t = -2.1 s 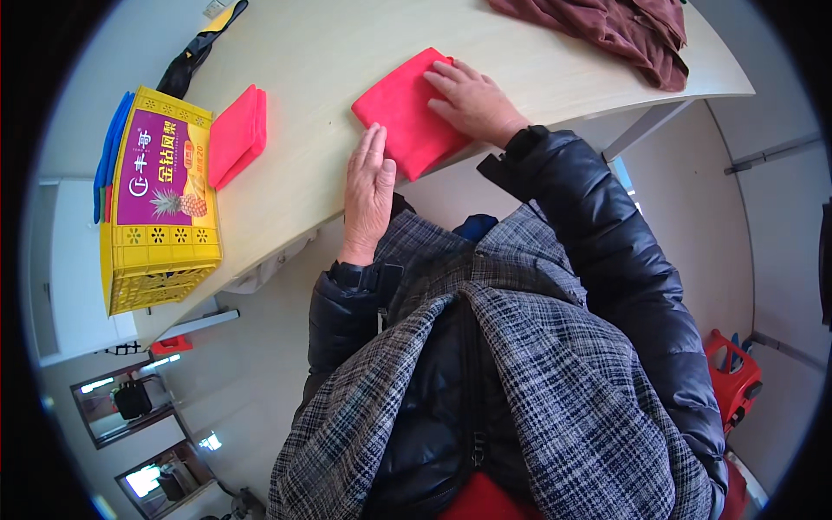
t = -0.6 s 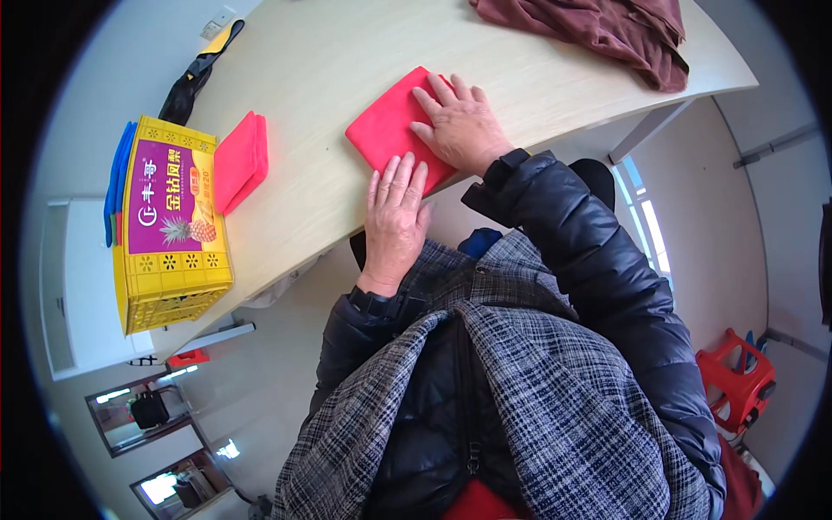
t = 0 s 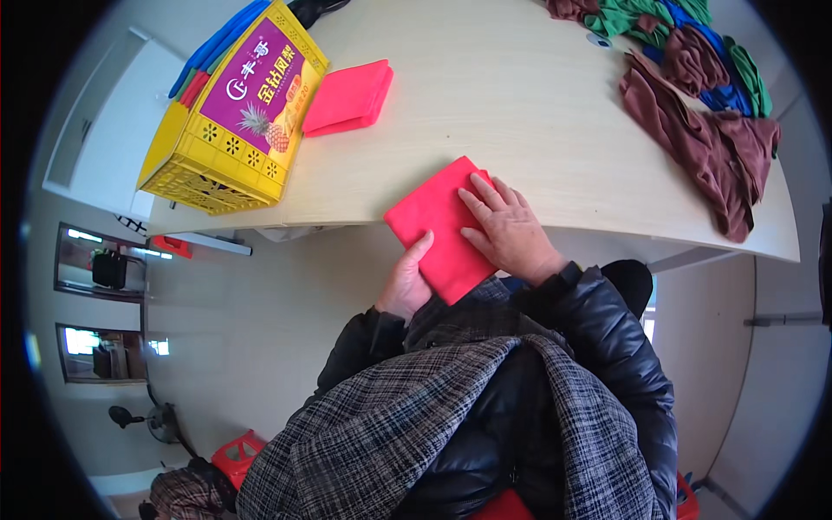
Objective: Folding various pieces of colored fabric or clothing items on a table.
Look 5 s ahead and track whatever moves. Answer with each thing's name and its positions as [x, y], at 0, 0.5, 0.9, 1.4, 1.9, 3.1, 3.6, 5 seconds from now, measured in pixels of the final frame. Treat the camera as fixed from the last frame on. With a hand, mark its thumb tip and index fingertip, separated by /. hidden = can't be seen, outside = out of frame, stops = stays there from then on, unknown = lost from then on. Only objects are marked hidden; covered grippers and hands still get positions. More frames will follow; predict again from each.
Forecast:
folded red cloth: [450, 229] [333, 86] [339, 84] stops
brown cloth: [698, 149] [698, 149] [698, 149] [698, 149] [698, 149] [549, 158] [542, 165] [541, 169]
left hand: [428, 228]/[449, 219] [309, 84]/[323, 80] [320, 82]/[332, 81] [321, 99]/[337, 105] [439, 181]/[442, 183] [442, 178]/[438, 161] [441, 198]/[436, 176] [460, 111]/[460, 112]
right hand: [470, 225]/[469, 184] [575, 192]/[583, 168] [574, 193]/[583, 168] [579, 195]/[587, 169] [708, 158]/[709, 155] [532, 200]/[531, 189] [615, 238]/[605, 238] [548, 116]/[556, 114]

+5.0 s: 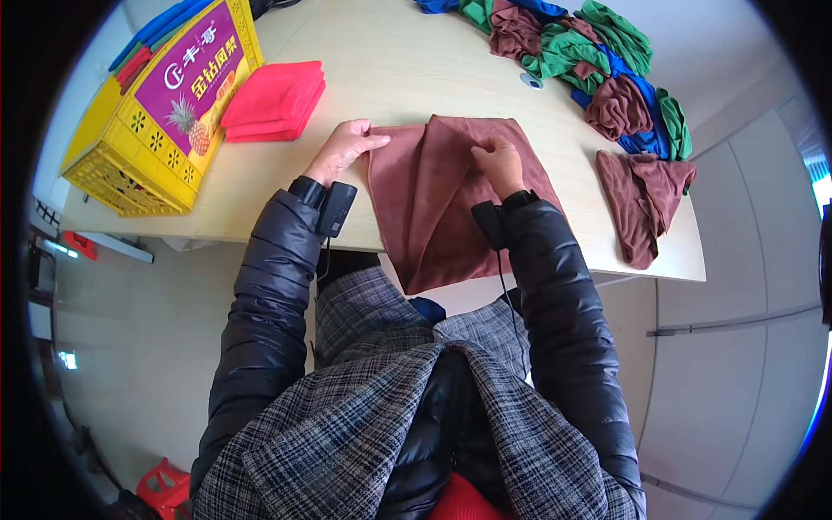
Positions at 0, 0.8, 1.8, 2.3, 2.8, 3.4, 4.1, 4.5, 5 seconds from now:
brown cloth: [452, 198] [499, 202] [469, 220] [472, 144] [491, 135] [449, 169] [468, 177] stops
left hand: [388, 136]/[387, 137] [439, 165]/[441, 156] [405, 168]/[409, 158] [396, 2]/outside [341, 136]/[345, 129] [468, 224]/[474, 213] [517, 224]/[518, 223] [508, 237]/[514, 236] [507, 244]/[513, 241]
right hand: [471, 150]/[478, 148] [451, 165]/[452, 159] [515, 167]/[508, 159] [603, 122]/[607, 117] [567, 190]/[570, 187] [529, 240]/[536, 230] [528, 239]/[530, 232] [533, 245]/[534, 234] [526, 255]/[527, 243]

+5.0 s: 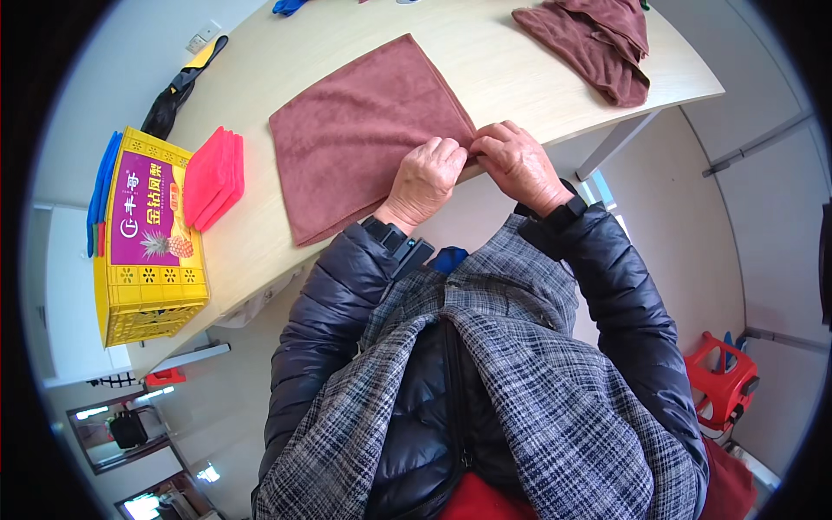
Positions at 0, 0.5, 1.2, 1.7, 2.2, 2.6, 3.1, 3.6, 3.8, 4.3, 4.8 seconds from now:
brown cloth: [365, 135] [361, 140] [362, 138] [372, 144] [370, 148] [367, 145] [351, 137] [301, 132] [326, 121] [305, 46] [371, 134]
left hand: [455, 160]/[460, 154] [456, 159]/[458, 154] [305, 231]/[300, 226] [312, 242]/[309, 235] [315, 255]/[306, 243] [318, 254]/[310, 243] [292, 230]/[285, 227] [121, 162]/[119, 154] [151, 125]/[154, 117] [204, 134]/[199, 132] [313, 244]/[311, 237]
right hand: [484, 159]/[475, 147] [479, 154]/[472, 145] [489, 143]/[481, 137] [503, 160]/[494, 151] [496, 164]/[482, 148] [501, 155]/[491, 147] [498, 123]/[491, 119] outside outside outside [506, 147]/[497, 138]

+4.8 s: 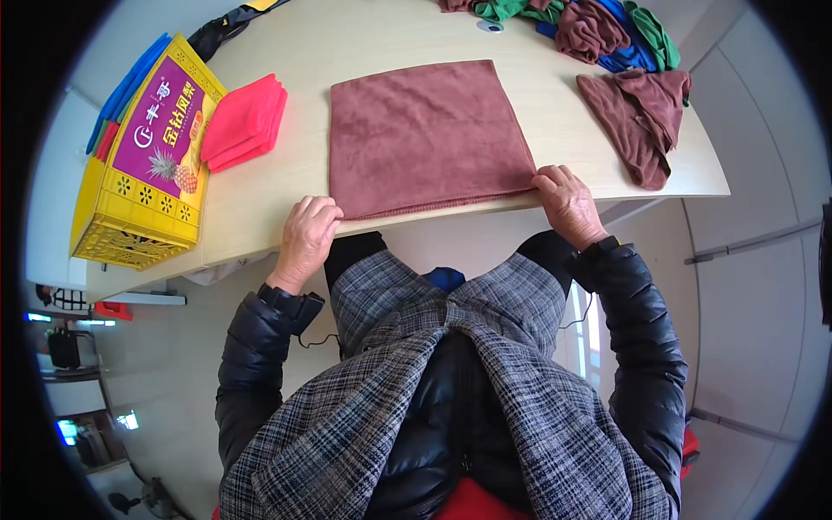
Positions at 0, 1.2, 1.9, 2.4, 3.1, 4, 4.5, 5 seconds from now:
left hand: [336, 223]/[338, 215] [365, 139]/[350, 112] [379, 119]/[364, 94] [378, 118]/[362, 93] [380, 87]/[368, 78] [388, 186]/[373, 151] [348, 193]/[332, 166] [392, 203]/[380, 168]
right hand: [542, 193]/[538, 183] [438, 141]/[452, 106] [400, 120]/[412, 91] [443, 87]/[455, 62] [479, 84]/[484, 65] [436, 172]/[445, 137] [529, 167]/[542, 142] [405, 184]/[411, 149]

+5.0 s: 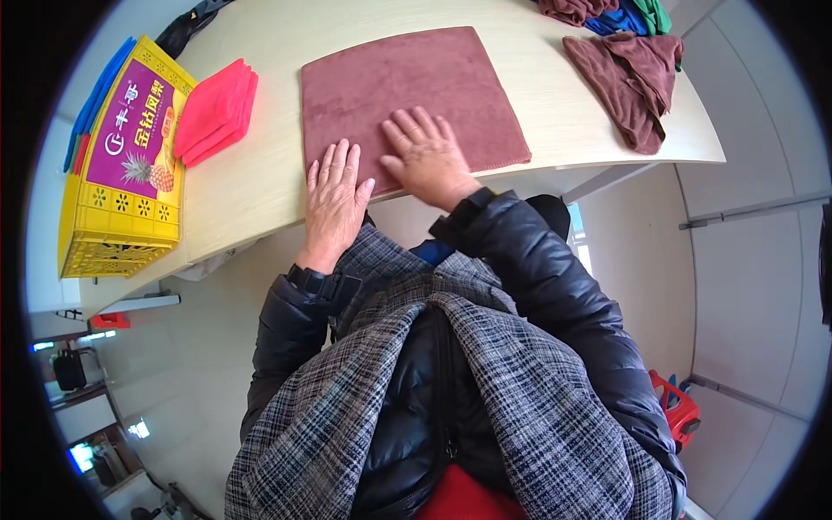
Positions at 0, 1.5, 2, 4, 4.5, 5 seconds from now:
brown cloth: [408, 109] [408, 109] [408, 109] [397, 139] [395, 118] [396, 117]
left hand: [371, 180]/[356, 144] [372, 96]/[358, 72] [344, 77]/[331, 55] [315, 234]/[323, 214] [299, 123]/[296, 125] [306, 131]/[301, 135]
right hand: [383, 158]/[387, 121] [380, 102]/[387, 69] [449, 56]/[455, 29] [515, 186]/[492, 155] [491, 88]/[486, 88] [486, 90]/[487, 99]

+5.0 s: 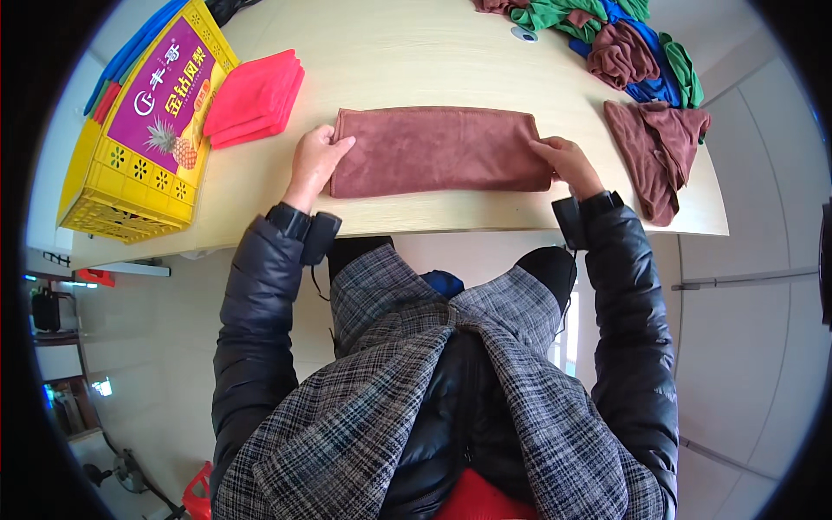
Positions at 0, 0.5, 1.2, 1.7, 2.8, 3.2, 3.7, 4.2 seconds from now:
brown cloth: [439, 149] [439, 163] [444, 170] stops
left hand: [347, 141]/[340, 144] [345, 165]/[332, 152] [349, 167]/[335, 148] [423, 216]/[433, 198] [448, 197]/[446, 168] [383, 186]/[372, 155] [454, 186]/[447, 149] [420, 176]/[409, 138]
right hand: [531, 143]/[529, 151] [535, 169]/[544, 162] [547, 186]/[556, 168] [467, 219]/[461, 196] [472, 176]/[488, 145] [513, 181]/[530, 152] [474, 170]/[488, 140] [482, 173]/[500, 140]

